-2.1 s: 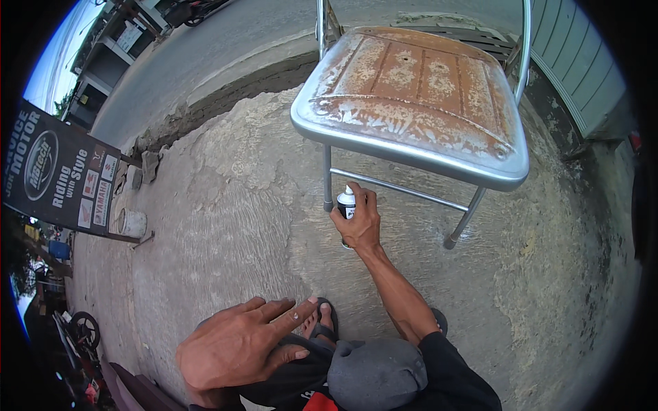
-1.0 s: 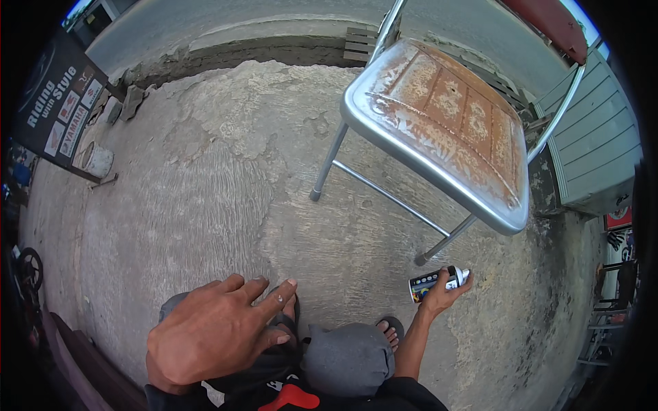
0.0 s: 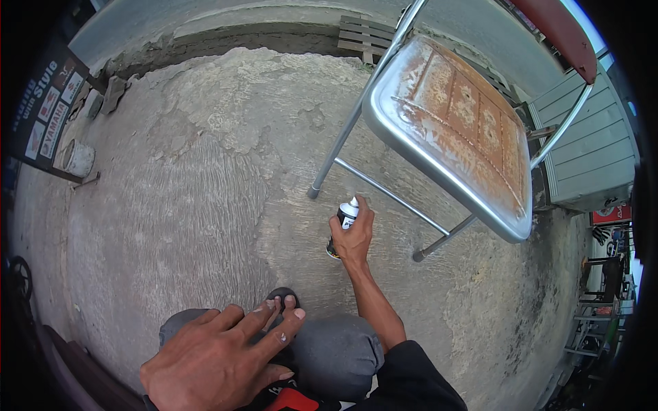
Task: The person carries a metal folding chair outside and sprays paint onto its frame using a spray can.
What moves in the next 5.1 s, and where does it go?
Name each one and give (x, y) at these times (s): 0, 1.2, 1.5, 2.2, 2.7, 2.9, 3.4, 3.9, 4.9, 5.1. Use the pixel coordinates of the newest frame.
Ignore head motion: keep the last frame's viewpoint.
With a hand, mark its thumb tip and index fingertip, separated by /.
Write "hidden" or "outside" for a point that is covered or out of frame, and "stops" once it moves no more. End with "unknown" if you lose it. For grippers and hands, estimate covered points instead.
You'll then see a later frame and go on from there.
metal folding chair with red backrest: (460, 119) (460, 119) (460, 119) (460, 119) (460, 119) (460, 119) (460, 119) (460, 119) (460, 119) (472, 124)
black and white spray paint can: (343, 226) (401, 230) (439, 231) (456, 283) (407, 262) (385, 259) (494, 309) (346, 240) (504, 321) (501, 333)
silver spray can cap: hidden hidden hidden hidden hidden hidden hidden hidden (410, 254) (423, 240)
left hand: (290, 382)/(303, 314) (349, 405)/(385, 359) (340, 405)/(376, 361) (373, 391)/(400, 351) (383, 399)/(412, 365) (371, 401)/(394, 364) (392, 386)/(418, 351) outside/(370, 378) (438, 238)/(445, 232) (422, 182)/(458, 184)
right hand: (335, 218)/(360, 197) (395, 213)/(417, 192) (433, 212)/(448, 196) (459, 267)/(481, 256) (379, 259)/(430, 215) (348, 266)/(396, 221) (502, 294)/(532, 289) (317, 240)/(341, 199) (522, 317)/(527, 296) (519, 330)/(518, 319)

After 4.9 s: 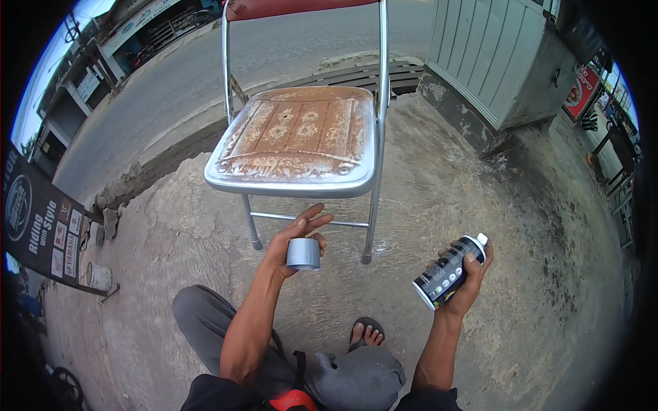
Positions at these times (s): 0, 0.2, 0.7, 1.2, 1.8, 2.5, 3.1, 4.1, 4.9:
metal folding chair with red backrest: (294, 132) (296, 133) (270, 144) (260, 155) stops
black and white spray paint can: (449, 272) (487, 287) (472, 257) (371, 206) (351, 218) (371, 188) (399, 184) (395, 151) (409, 75)
silver spray can cap: (303, 254) (295, 237) (230, 233) (189, 251) (127, 319) (137, 369) (137, 359) (141, 353) (146, 349)
left hand: (319, 230)/(335, 224) (270, 198)/(292, 183) (193, 212)/(223, 193) (162, 230)/(192, 215) (135, 296)/(133, 302) (131, 344)/(133, 348) (138, 336)/(141, 340) (140, 330)/(144, 334) (140, 329)/(144, 333)
right hand: (459, 257)/(475, 232) (501, 272)/(505, 261) (481, 238)/(495, 227) (355, 205)/(374, 164) (337, 207)/(359, 172) (358, 175)/(381, 145) (390, 170)/(419, 144) (380, 137)/(402, 100) (384, 61)/(396, 21)

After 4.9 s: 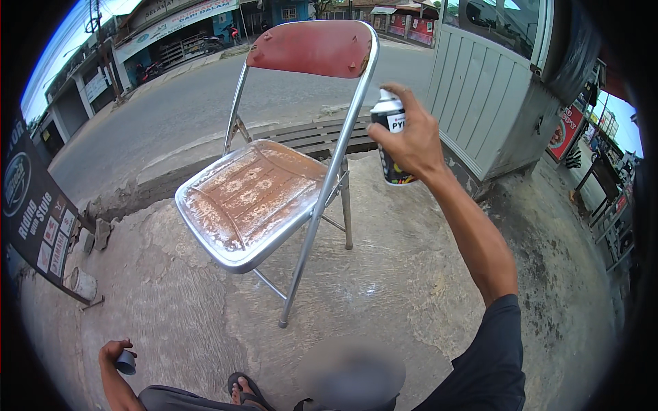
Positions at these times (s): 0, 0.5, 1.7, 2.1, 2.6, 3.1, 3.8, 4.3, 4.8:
black and white spray paint can: (393, 139) (424, 54) (412, 35) outside (400, 8) (292, 8) (305, 32) (304, 42) (310, 50)
silver spray can cap: (125, 362) (139, 349) outside outside (401, 381) (458, 347) (532, 160) (543, 114) (540, 99)
left hand: (122, 341)/(126, 346) (141, 330)/(144, 336) outside outside (360, 347)/(378, 352) (403, 344)/(413, 345) (505, 167)/(508, 185) (521, 126)/(529, 146) (520, 116)/(530, 135)
right hand: (373, 126)/(387, 89) (405, 37)/(422, 9) (390, 30)/(383, 27) outside (389, 14)/(368, 16) (279, 11)/(266, 13) (301, 34)/(284, 34) (305, 41)/(283, 42) (319, 48)/(291, 49)

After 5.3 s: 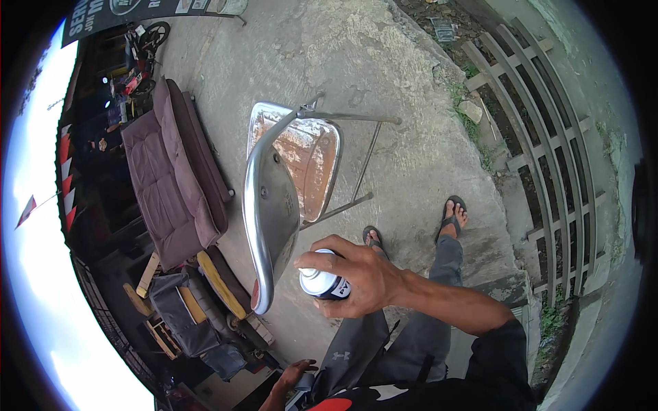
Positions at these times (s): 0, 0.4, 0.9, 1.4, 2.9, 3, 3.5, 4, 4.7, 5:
black and white spray paint can: (327, 281) (326, 214) (316, 239) (323, 155) (399, 146) (411, 146) (423, 138) (419, 168) (421, 167) (420, 174)
silver spray can cap: (305, 381) (304, 383) (310, 379) (324, 368) hidden hidden hidden hidden hidden hidden
left hand: (308, 361)/(315, 362) (307, 360)/(313, 362) (313, 358)/(320, 359) (329, 347)/(337, 348) (382, 205)/(377, 199) (383, 205)/(380, 198) (409, 206)/(405, 196) (404, 216)/(398, 207) stops
right hand: (322, 300)/(297, 260) (306, 219)/(311, 154) (305, 261)/(268, 188) (296, 161)/(291, 106) (390, 140)/(397, 120) (405, 138)/(413, 120) (428, 123)/(422, 106) (416, 140)/(413, 118) (421, 144)/(415, 118) (424, 134)/(417, 126)

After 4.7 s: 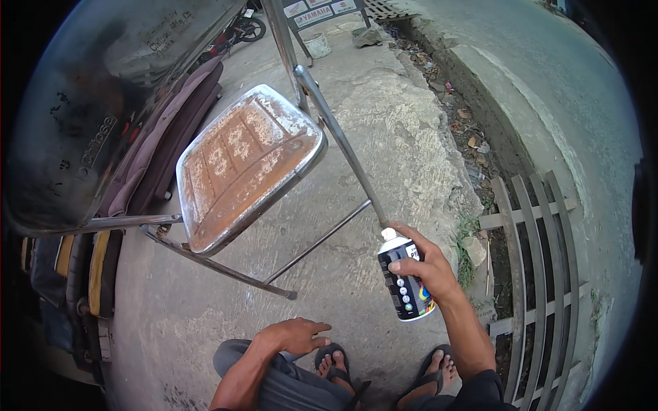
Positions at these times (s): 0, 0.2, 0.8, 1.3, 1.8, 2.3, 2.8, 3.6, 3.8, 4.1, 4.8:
black and white spray paint can: (405, 276) (402, 283) (489, 227) (359, 205) (331, 149) (319, 132) (318, 139) (307, 146) (304, 114) (304, 91) (313, 83)
left hand: (332, 342)/(329, 327) (330, 342)/(326, 329) (335, 334)/(331, 320) (337, 333)/(334, 318) (348, 333)/(349, 316) (359, 346)/(365, 328) unknown
right hand: (429, 235)/(431, 205) (445, 218)/(431, 213) (441, 234)/(442, 196) (342, 217)/(345, 153) (320, 155)/(312, 109) (307, 147)/(300, 106) (306, 158)/(309, 130) (300, 164)/(290, 125) (298, 134)/(279, 88) (304, 108)/(263, 59) (315, 102)/(271, 62)

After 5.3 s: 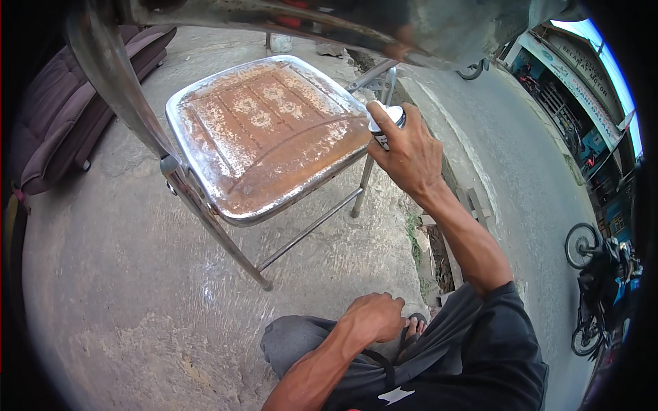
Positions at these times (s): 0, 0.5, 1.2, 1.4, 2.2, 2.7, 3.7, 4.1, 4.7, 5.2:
black and white spray paint can: (387, 125) (485, 93) (491, 109) (554, 115) (553, 90) (498, 115) (520, 83) (537, 95) (509, 124) (575, 187)
silver spray can cap: hidden hidden hidden hidden (352, 310) (350, 312) (347, 320) (342, 319) (342, 318) (355, 324)
left hand: (405, 323)/(392, 312) (408, 325)/(396, 316) (398, 315)/(387, 298) (400, 312)/(387, 296) (390, 295)/(375, 279) (388, 297)/(373, 281) (385, 303)/(368, 287) (379, 303)/(363, 287) (377, 302)/(362, 287) (389, 312)/(377, 302)
right hand: (375, 143)/(370, 107) (455, 93)/(478, 61) (457, 108)/(491, 77) (513, 95)/(574, 91) (511, 69)/(576, 73) (472, 103)/(516, 87) (493, 67)/(545, 59) (509, 80)/(559, 77) (524, 107)/(533, 92) (569, 188)/(591, 105)

